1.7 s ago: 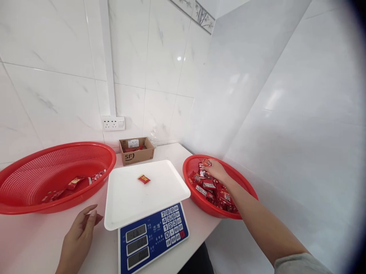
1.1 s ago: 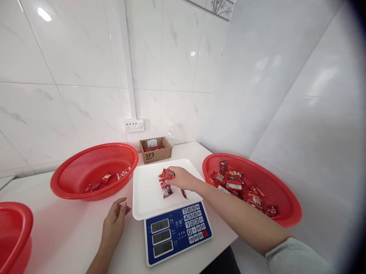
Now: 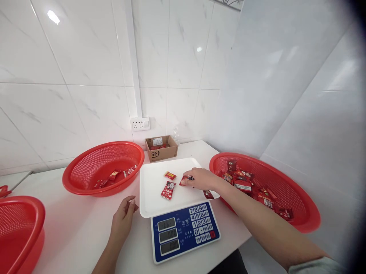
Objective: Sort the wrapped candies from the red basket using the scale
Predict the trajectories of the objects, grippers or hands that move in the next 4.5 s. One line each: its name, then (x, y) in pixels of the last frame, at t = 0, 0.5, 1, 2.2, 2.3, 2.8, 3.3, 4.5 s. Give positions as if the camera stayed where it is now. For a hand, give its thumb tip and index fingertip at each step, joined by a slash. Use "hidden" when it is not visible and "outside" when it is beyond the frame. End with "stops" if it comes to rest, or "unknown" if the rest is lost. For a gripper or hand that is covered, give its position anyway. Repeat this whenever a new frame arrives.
orange-red candy with yellow lettering: hidden hidden hidden hidden (224, 165) (181, 189) stops
dark red wrapped candy: (208, 194) (212, 191) (210, 182) hidden hidden hidden hidden hidden
right hand: (181, 181)/(183, 178) (189, 171)/(193, 170) (194, 159)/(193, 157) (220, 171)/(222, 173) (223, 166)/(221, 166) (183, 194)/(176, 187) (184, 183)/(178, 177) (220, 179)/(220, 177)

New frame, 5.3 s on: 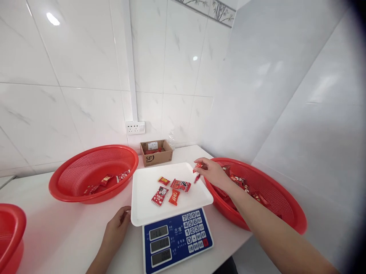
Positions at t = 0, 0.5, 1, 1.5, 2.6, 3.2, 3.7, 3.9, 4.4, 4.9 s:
orange-red candy with yellow lettering: (174, 197) (174, 197) (174, 197) (174, 197) (174, 197) (183, 197) (182, 194) stops
slim red candy with white label: (198, 167) (178, 175) (170, 184) stops
right hand: (196, 168)/(195, 164) (173, 178)/(171, 174) (176, 180)/(173, 179) (182, 183)/(174, 186) (186, 179)/(175, 176) (188, 194)/(176, 198) (186, 190)/(178, 192) (186, 192)/(178, 194) (167, 202)/(155, 200) (174, 192)/(162, 188)

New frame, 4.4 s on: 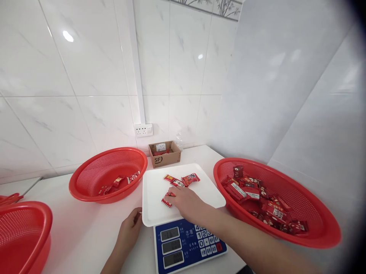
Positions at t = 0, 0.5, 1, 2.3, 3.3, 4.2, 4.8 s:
small red candy with yellow label: (169, 178) (169, 178) (169, 178) (169, 178) (169, 178) (183, 181) (194, 184)
red candy with white dotted pattern: (168, 200) (171, 195) (172, 194) (172, 194) (172, 194) (177, 194) hidden
left hand: (143, 215)/(146, 209) (143, 216)/(146, 209) (143, 216)/(146, 209) (128, 207)/(128, 206) (164, 183)/(174, 173) (184, 193)/(181, 183) (202, 195)/(195, 175)
right hand: (177, 203)/(164, 201) (183, 193)/(172, 189) (195, 178)/(187, 177) (239, 204)/(231, 196) (239, 210)/(230, 200) stops

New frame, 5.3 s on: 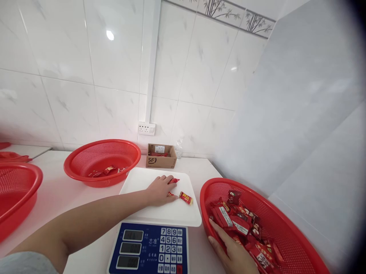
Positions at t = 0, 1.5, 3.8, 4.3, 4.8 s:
dark red candy with cream logo: hidden hidden hidden (220, 209) (167, 189)
long red and white candy: hidden hidden hidden (224, 228) (176, 206)
left hand: (178, 198)/(177, 188) (183, 197)/(189, 190) (109, 194)/(114, 190) stops

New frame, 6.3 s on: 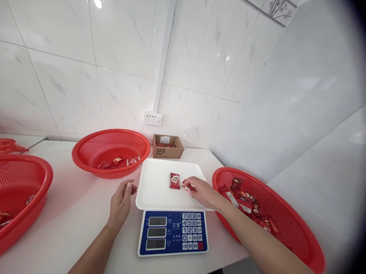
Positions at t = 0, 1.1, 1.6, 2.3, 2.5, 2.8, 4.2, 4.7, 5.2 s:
long red and white candy: (189, 187) (183, 186) (184, 187) (185, 183) (189, 184) (184, 181) (186, 188) stops
right hand: (193, 191)/(184, 189) (181, 189)/(173, 185) (184, 189)/(171, 183) (181, 186)/(177, 178) (186, 187)/(182, 177) (184, 186)/(178, 175) (214, 185)/(211, 182) unknown

